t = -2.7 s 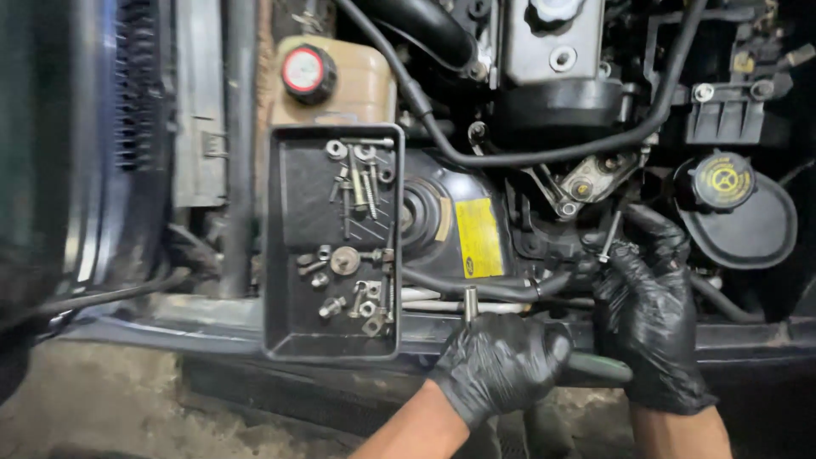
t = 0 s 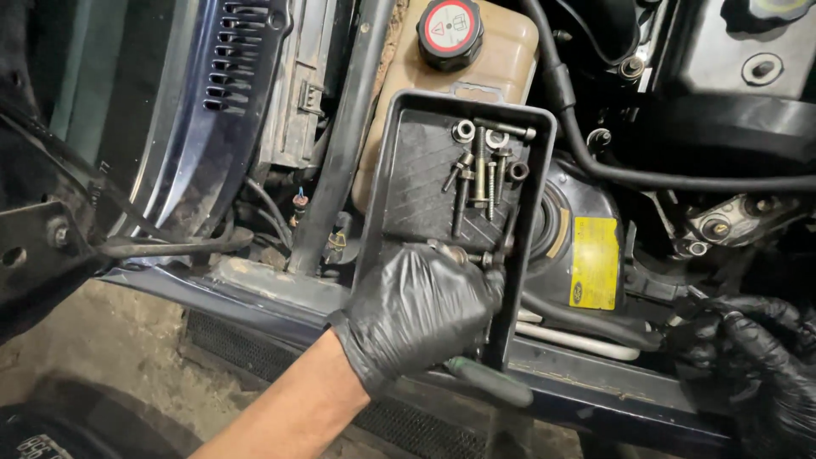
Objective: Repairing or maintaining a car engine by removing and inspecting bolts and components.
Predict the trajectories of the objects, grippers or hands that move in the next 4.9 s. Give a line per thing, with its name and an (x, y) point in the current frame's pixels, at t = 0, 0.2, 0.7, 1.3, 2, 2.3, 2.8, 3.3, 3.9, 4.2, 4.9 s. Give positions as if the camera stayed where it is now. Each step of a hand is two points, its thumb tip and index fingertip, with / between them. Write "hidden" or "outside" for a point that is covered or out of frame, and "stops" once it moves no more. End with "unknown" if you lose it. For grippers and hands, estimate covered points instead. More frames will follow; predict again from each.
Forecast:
green-handled ratchet with socket: (456, 366) (460, 366) (481, 354) stops
long hex-head bolt: (685, 307) (688, 307) hidden hidden (609, 119) (599, 150) (588, 165) (559, 191) (566, 189) (561, 184) (569, 166)
dark flanged bolt: (460, 198) (460, 198) (460, 198) (460, 198) (460, 198) (460, 198) (494, 195) (528, 191) (555, 179) (559, 177) (556, 163)
left hand: (471, 302)/(469, 291) (473, 321)/(477, 293) (477, 343)/(498, 252) (445, 287)/(462, 236) (459, 203)/(479, 177) (488, 137)/(531, 117) (506, 151)/(527, 130) (527, 157)/(549, 140) (560, 150)/(580, 124) (566, 149)/(582, 123) (556, 164)/(570, 128)
right hand: outside/(791, 311) (735, 324)/(699, 319) (747, 338)/(708, 337) (586, 244)/(612, 222) (660, 81)/(671, 59) (642, 122)/(635, 96) (609, 150)/(613, 135) (563, 168)/(563, 139) (579, 162)/(569, 143) (575, 165)/(567, 146) (569, 181)/(562, 159)

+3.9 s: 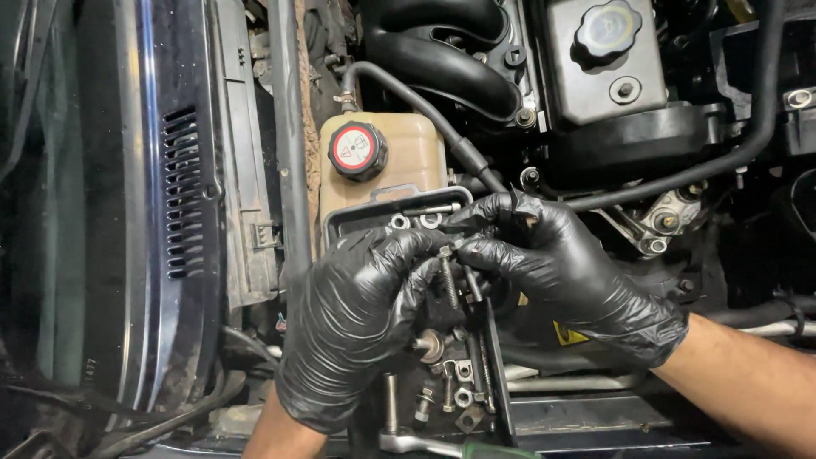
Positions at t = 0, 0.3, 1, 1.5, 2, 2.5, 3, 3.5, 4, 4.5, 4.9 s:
long hex-head bolt: (469, 275) (463, 272) (458, 260) (501, 180) (513, 161) (507, 162) (517, 168) (494, 199) (445, 288) (704, 73) (767, 228)
dark flanged bolt: (449, 277) (449, 276) (441, 267) (428, 277) stops
dark slender bolt: (469, 273) (469, 273) (469, 273) (469, 273) (469, 273) (469, 273) (461, 275) (452, 276) (443, 277) (426, 285) (412, 291)
left hand: (432, 262)/(440, 236) (435, 261)/(440, 236) (434, 274)/(432, 243) (386, 267)/(385, 250) (384, 258)/(387, 247) (395, 273)/(390, 253) (428, 288)/(431, 275) (442, 282)/(450, 248) (427, 281)/(432, 266) (441, 297)/(433, 250) (440, 308)/(426, 266)
right hand: (471, 250)/(457, 235) (467, 254)/(457, 238) (463, 273)/(450, 256) (506, 192)/(509, 159) (504, 189)/(517, 131) (494, 198)/(511, 127) (503, 203)/(520, 144) (488, 238)/(495, 167) (447, 322)/(443, 250) (662, 122)/(685, 54) (768, 242)/(755, 236)

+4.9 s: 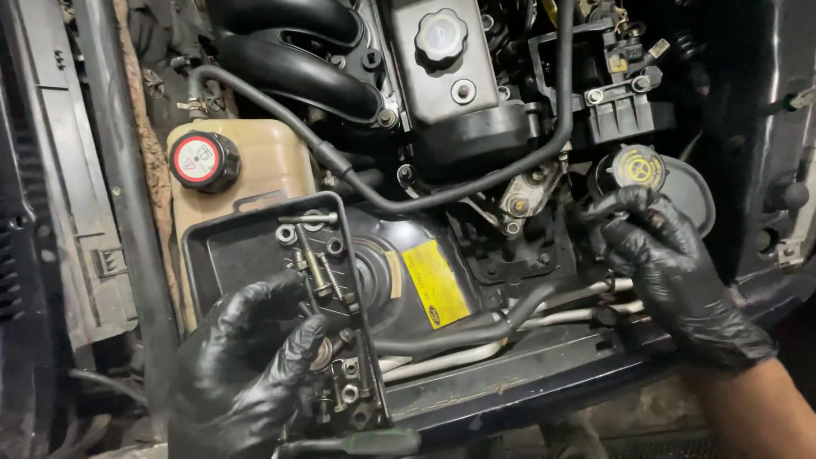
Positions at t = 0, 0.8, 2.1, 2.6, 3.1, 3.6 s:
left hand: (320, 332)/(302, 290) outside (486, 286)/(479, 247) (489, 250)/(479, 230) (500, 257)/(495, 249) (486, 263)/(481, 255)
right hand: (604, 225)/(595, 220) (546, 252)/(538, 245) (563, 249)/(552, 236) (569, 250)/(559, 239) (564, 247)/(555, 236) (562, 248)/(553, 237)

